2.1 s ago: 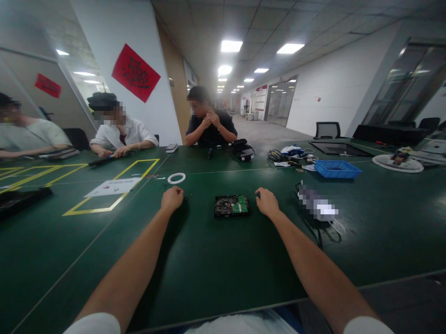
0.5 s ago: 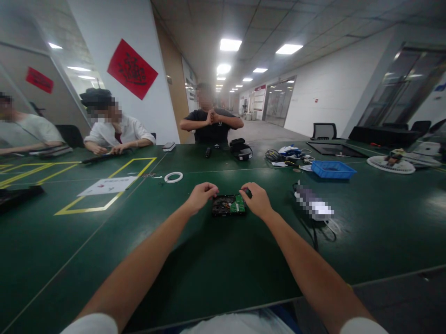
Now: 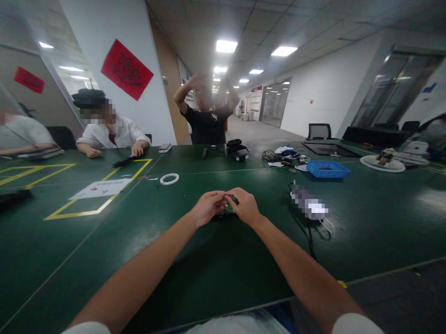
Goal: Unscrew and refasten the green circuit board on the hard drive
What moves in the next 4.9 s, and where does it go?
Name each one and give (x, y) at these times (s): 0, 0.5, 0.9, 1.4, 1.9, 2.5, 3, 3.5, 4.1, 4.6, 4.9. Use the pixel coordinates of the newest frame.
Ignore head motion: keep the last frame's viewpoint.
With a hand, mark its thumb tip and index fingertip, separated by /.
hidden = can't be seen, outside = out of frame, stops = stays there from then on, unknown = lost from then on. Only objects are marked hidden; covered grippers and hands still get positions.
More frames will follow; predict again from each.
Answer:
black-handled screwdriver: (233, 199) (236, 198) (244, 198) (243, 200) (243, 201) (243, 200) (244, 199) (259, 193) (255, 193) stops
left hand: (225, 193)/(227, 195) (227, 194)/(230, 194) (228, 216)/(231, 202) (227, 217)/(230, 204) (227, 217)/(230, 204) (227, 217)/(230, 204) (227, 217)/(230, 203) (227, 217)/(231, 203) (232, 224)/(238, 209) stops
right hand: (228, 197)/(225, 195) (231, 194)/(230, 194) (241, 199)/(241, 200) (239, 204)/(240, 204) (239, 204)/(239, 205) (238, 204)/(239, 204) (238, 202)/(240, 202) (263, 178)/(260, 182) (258, 180)/(256, 187) (257, 179)/(255, 187) (255, 180)/(251, 186)

